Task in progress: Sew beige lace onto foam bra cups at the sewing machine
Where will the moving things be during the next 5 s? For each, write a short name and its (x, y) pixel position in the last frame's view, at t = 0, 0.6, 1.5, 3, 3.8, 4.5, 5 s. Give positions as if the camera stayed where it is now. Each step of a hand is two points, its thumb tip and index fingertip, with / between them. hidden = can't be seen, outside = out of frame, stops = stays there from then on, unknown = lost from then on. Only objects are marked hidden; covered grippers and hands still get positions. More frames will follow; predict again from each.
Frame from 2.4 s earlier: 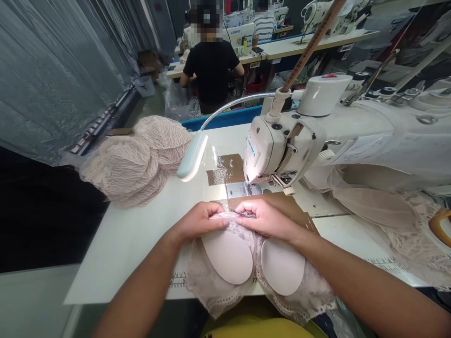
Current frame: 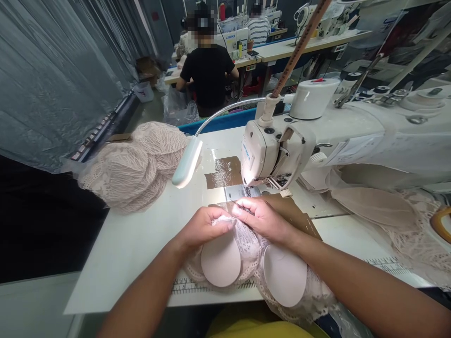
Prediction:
black thread snips: (244, 208) (243, 217) (240, 221) (246, 216) (240, 214) (242, 221) (241, 220)
left hand: (234, 225)/(234, 226) (232, 220)/(229, 225) (237, 229)/(219, 234) (229, 227)/(226, 225) (232, 222)/(231, 224) (234, 227)/(222, 234) (237, 228)/(218, 234)
right hand: (234, 209)/(240, 218) (237, 221)/(234, 219) (232, 223)/(234, 225) (237, 219)/(245, 225) (236, 218)/(233, 216) (236, 223)/(232, 223) (233, 223)/(234, 224)

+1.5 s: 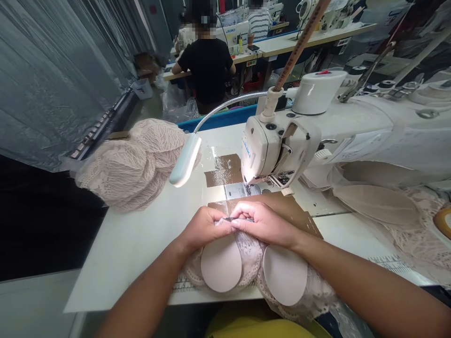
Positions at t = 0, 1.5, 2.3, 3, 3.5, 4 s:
left hand: (237, 227)/(219, 233) (229, 226)/(225, 223) (232, 221)/(230, 223) (234, 226)/(222, 233) (237, 227)/(217, 233) (230, 224)/(224, 226)
right hand: (232, 222)/(234, 224) (236, 218)/(245, 223) (236, 217)/(233, 215) (236, 222)/(232, 222) (233, 221)/(233, 223) (234, 225)/(234, 219)

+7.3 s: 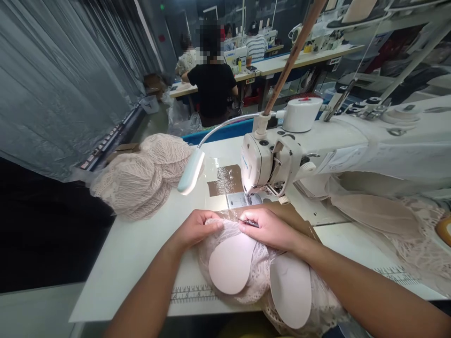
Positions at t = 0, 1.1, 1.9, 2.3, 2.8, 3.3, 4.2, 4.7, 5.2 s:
beige lace-covered foam bra cup: (231, 262) (231, 268) (154, 286) (99, 230) (132, 182) (126, 183) stops
beige lace-covered foam bra cup: (292, 291) (292, 291) (208, 275) (144, 202) (162, 154) (167, 152) stops
black thread snips: (249, 223) (298, 246) (204, 233) (160, 194) (210, 210) (251, 223) (323, 229) (380, 234) (355, 255)
beige lace-covered foam bra cup: (388, 223) (388, 223) (388, 223) (388, 223) (388, 223) (388, 223) (388, 256) (389, 281) (371, 296)
beige lace-covered foam bra cup: hidden hidden hidden hidden hidden hidden (361, 199) (359, 229) (364, 241)
left hand: (225, 224)/(221, 229) (225, 252)/(217, 252) (136, 275)/(140, 253) (75, 246)/(82, 242) (131, 189)/(124, 165) (121, 193)/(110, 172) (284, 283)/(281, 253) (360, 261)/(343, 245) (352, 272)/(349, 258)
right hand: (240, 224)/(252, 231) (289, 251)/(301, 257) (205, 242)/(201, 250) (147, 200)/(146, 199) (175, 168)/(160, 157) (255, 224)/(243, 225) unknown

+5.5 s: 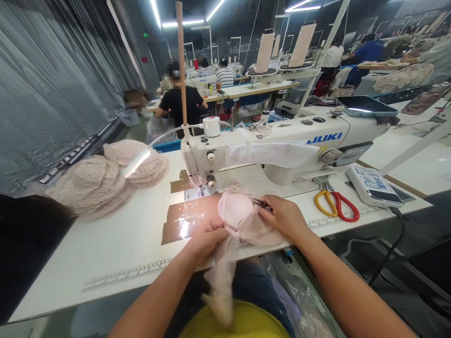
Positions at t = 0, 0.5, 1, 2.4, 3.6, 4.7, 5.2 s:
black thread snips: (262, 205) (247, 209) (249, 223) (242, 239) (297, 202) (300, 180) (293, 178)
beige lace-covered foam bra cup: (222, 272) (212, 271) (240, 261) (226, 266) (196, 266) (159, 251) (173, 244)
beige lace-covered foam bra cup: (243, 214) (237, 213) (245, 211) (245, 211) (256, 196) (259, 195) (251, 212)
left hand: (236, 231)/(240, 233) (233, 229)/(232, 237) (242, 229)/(242, 236) (228, 246)/(233, 247) (198, 244)/(198, 247) (152, 213)/(151, 211) (175, 218)/(174, 204)
right hand: (260, 208)/(259, 207) (245, 211)/(243, 210) (261, 226)/(249, 222) (244, 240)/(234, 244) (285, 200)/(282, 201) (286, 183)/(288, 188) (279, 181)/(273, 175)

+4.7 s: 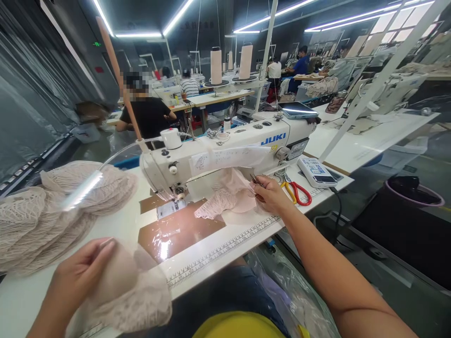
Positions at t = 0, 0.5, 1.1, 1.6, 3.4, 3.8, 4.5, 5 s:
black thread snips: (256, 181) (250, 180) (258, 191) (234, 206) (221, 215) stops
beige lace-covered foam bra cup: (127, 289) (142, 276) (113, 282) (113, 282) hidden hidden hidden hidden
beige lace-covered foam bra cup: (229, 199) (224, 218) (217, 217) (175, 267) (79, 282) (72, 292) stops
beige lace-covered foam bra cup: hidden (237, 188) (264, 200) (257, 194) stops
foam bra cup with loose beige lace: hidden hidden hidden hidden (246, 216) (150, 315) (160, 329) (167, 302)
left hand: (114, 245)/(114, 242) (145, 243)/(143, 227) (235, 234)/(236, 232) (152, 260)/(169, 257) (72, 308)/(78, 287) (132, 322)/(145, 313) (144, 330)/(164, 281) (146, 290)/(161, 302)
right hand: (250, 184)/(252, 187) (243, 182)/(239, 178) (251, 196)/(249, 184) (235, 209)/(233, 202) (218, 244)/(211, 234) (171, 303)/(158, 310) (151, 329)/(156, 322) (175, 257)/(175, 284)

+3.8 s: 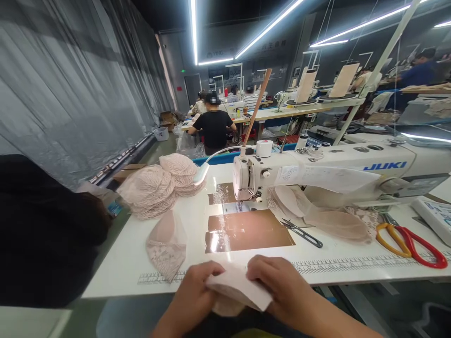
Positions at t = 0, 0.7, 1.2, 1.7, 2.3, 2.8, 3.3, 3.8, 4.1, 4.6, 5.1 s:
foam bra cup with loose beige lace: (238, 286) (250, 302) (253, 283) (251, 260) (246, 250) (246, 263) (238, 256) (238, 255) (242, 258) (243, 260) (249, 268)
left hand: (219, 284)/(229, 283) (236, 294)/(241, 266) (235, 265)/(243, 282) (232, 257)/(239, 246) (242, 284)/(239, 291) (236, 267)/(238, 268) (224, 268)/(223, 238) (219, 249)/(223, 231) (233, 258)/(238, 255) (235, 258)/(231, 267) (237, 255)/(233, 267)
right hand: (260, 286)/(252, 284) (250, 295)/(245, 294) (261, 249)/(256, 273) (253, 253)/(251, 261) (267, 233)/(266, 240) (246, 253)/(246, 260) (245, 248)/(252, 254) (245, 250)/(253, 256) (242, 252)/(248, 259) (244, 249)/(247, 254) (243, 251)/(250, 259)

